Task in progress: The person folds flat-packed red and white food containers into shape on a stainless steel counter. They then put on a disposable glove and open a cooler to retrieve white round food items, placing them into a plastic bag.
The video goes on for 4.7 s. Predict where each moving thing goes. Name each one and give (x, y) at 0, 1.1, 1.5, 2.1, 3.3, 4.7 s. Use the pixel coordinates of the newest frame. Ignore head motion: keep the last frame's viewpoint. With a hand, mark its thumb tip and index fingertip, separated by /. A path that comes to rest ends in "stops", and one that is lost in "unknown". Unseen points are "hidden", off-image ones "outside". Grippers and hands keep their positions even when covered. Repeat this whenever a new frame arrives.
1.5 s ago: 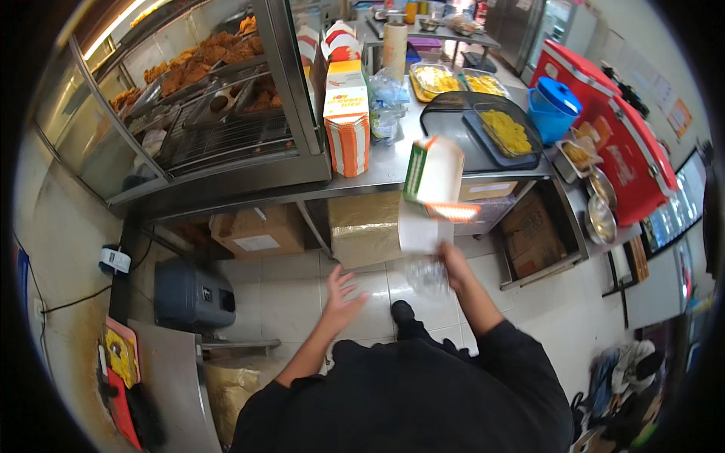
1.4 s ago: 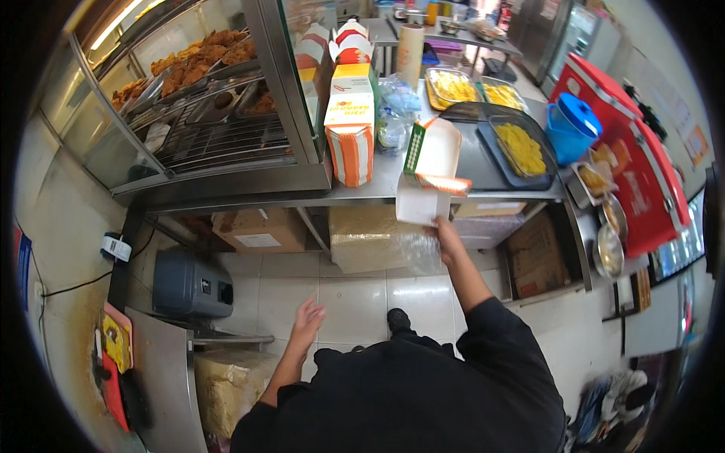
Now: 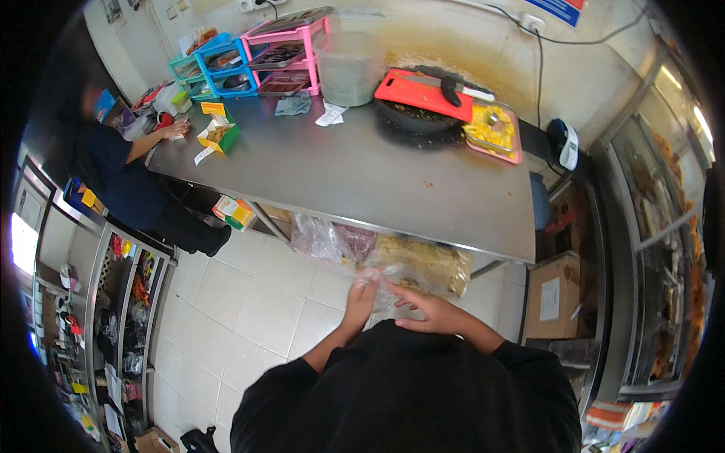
clear disposable plastic glove: (383, 289) (382, 191) (343, 167) (312, 194) hidden (404, 166)
blue-grey cleaning cloth: (293, 104) (298, 103) (289, 138) (352, 168) (551, 260) (369, 122)
left hand: (375, 280)/(378, 269) (300, 119)/(296, 109) (295, 163)/(287, 157) (268, 161)/(270, 162) (373, 172)/(374, 171) (399, 180)/(401, 159)
right hand: (400, 320)/(393, 291) (391, 190)/(390, 184) (354, 173)/(350, 158) (342, 199)/(335, 186) (551, 254)/(557, 250) (455, 158)/(453, 144)

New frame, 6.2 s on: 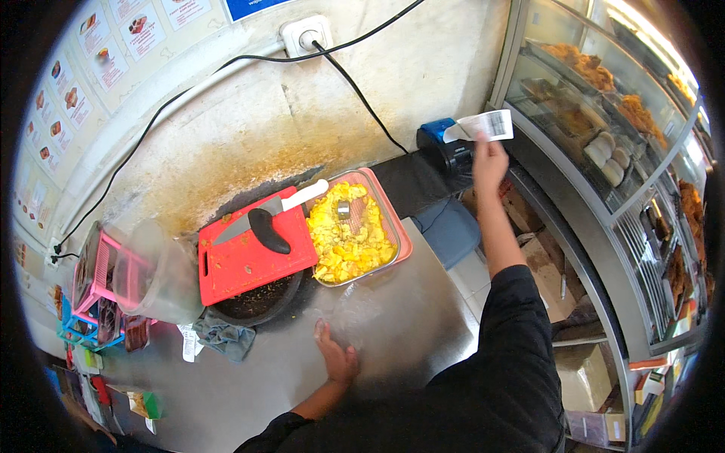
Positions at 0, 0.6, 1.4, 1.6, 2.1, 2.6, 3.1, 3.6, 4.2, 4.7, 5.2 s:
white printed order receipt: (481, 127) (425, 169) (370, 362) (353, 375) (240, 431) (219, 436) (212, 440) (222, 428) outside stops
left hand: (352, 345)/(324, 325) (346, 342)/(320, 322) (367, 418)/(367, 403) (349, 441)/(351, 425) outside/(259, 439) outside outside outside outside outside outside
right hand: (479, 134)/(476, 137) (429, 165)/(423, 163) (357, 359)/(343, 317) (315, 377)/(285, 310) (184, 452)/(175, 414) (161, 438)/(148, 413) (157, 445)/(148, 422) (177, 415)/(168, 402) outside/(232, 451) outside outside

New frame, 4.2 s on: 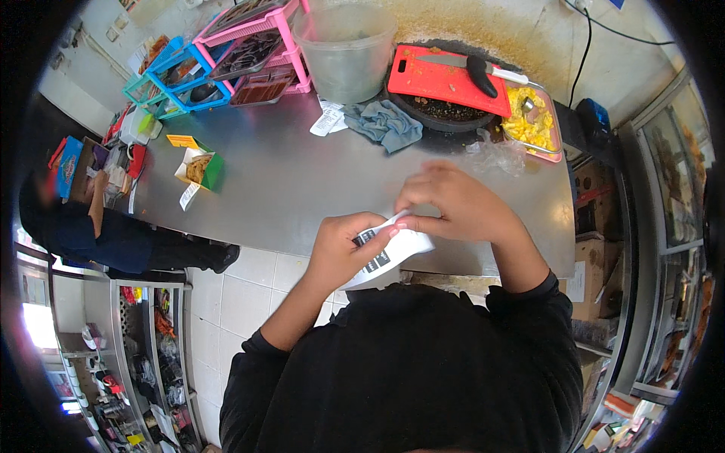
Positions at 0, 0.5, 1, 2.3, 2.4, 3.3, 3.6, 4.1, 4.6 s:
white printed order receipt: (387, 249) (368, 261) (368, 257) (393, 207) (393, 205) (371, 233) (362, 254) (356, 261) (363, 259)
white printed order receipt: hidden hidden hidden (437, 139) (438, 134) (422, 273) (414, 237) (411, 237) (418, 231)
left hand: (393, 231)/(388, 228) (376, 232)/(378, 241) (366, 252)/(368, 255) (375, 237)/(381, 242) (371, 234)/(383, 242) (356, 233)/(371, 239) (356, 238)/(371, 244) (357, 240)/(370, 249) (373, 246)/(378, 254)
right hand: (405, 218)/(402, 201) (393, 242)/(391, 233) (391, 237)/(406, 227) (431, 125)/(425, 130) (433, 123)/(426, 127) (431, 265)/(393, 255) (405, 229)/(384, 214) (402, 232)/(382, 223) (393, 228)/(380, 213)

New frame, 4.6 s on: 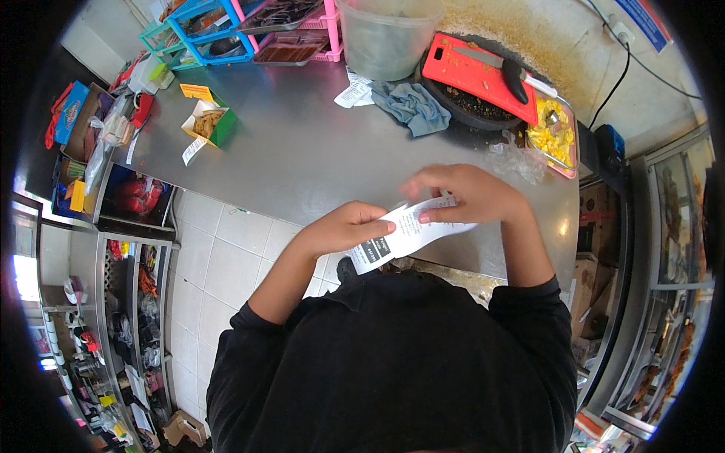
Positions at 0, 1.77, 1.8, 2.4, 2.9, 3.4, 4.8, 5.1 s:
white printed order receipt: (383, 240) (332, 169) (331, 168) (325, 180) (376, 231) (333, 222) (370, 180) (394, 186)
white printed order receipt: (444, 220) (408, 252) (408, 252) (439, 230) (427, 222) (422, 246) hidden hidden
left hand: (395, 228)/(397, 237) (315, 95)/(351, 87) (311, 92)/(347, 82) (334, 108)/(371, 119) (411, 199)/(414, 189) (365, 195)/(367, 205) (360, 152)/(372, 138) (373, 158)/(381, 153)
right hand: (420, 213)/(408, 195) (383, 229)/(380, 231) (385, 227)/(383, 230) (420, 204)/(414, 162) (417, 209)/(418, 143) (432, 240)/(425, 231) (392, 204)/(392, 199) (397, 201)/(406, 201)

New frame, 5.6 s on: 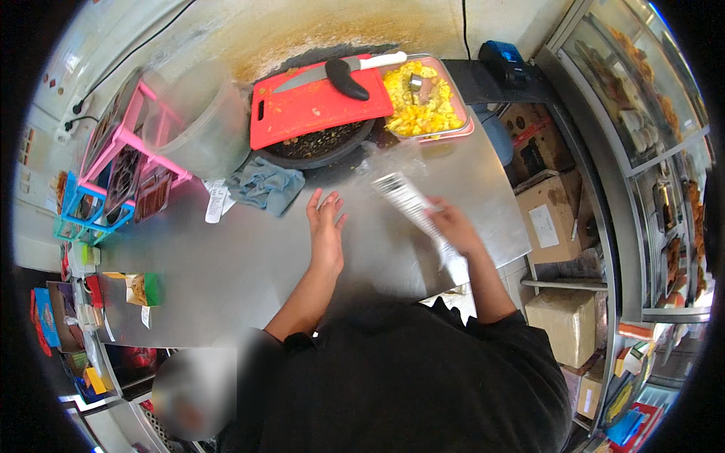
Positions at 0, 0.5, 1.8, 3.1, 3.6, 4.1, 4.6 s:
white printed order receipt: (420, 221) (462, 163) (439, 405) hidden hidden hidden hidden
left hand: (327, 199)/(319, 191) (387, 218)/(387, 203) (203, 312)/(198, 314) (107, 421)/(104, 409) (165, 446)/(165, 445) (148, 427)/(151, 426) (131, 406)/(132, 407)
right hand: (426, 212)/(424, 204) (461, 158)/(459, 149) outside (152, 417)/(157, 415) (115, 397)/(118, 397) (88, 343)/(88, 339) (76, 317)/(73, 310)

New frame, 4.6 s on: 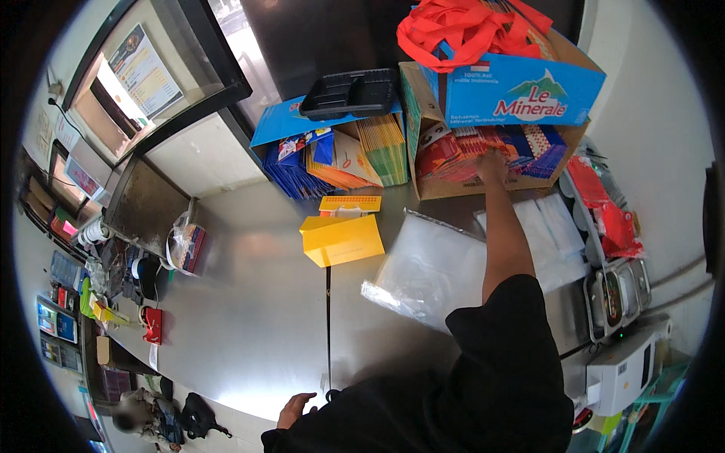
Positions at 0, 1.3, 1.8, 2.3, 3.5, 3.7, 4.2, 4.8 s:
left hand: (316, 408)/(312, 395) (339, 399)/(334, 387) (339, 396)/(336, 384) (338, 393)/(336, 382) (341, 392)/(340, 380) stops
right hand: (478, 156)/(491, 150) (418, 148)/(451, 131) (422, 143)/(453, 129) (429, 144)/(454, 131) (437, 144)/(456, 133) (439, 143)/(456, 134) (442, 143)/(457, 135) (448, 140)/(457, 134)

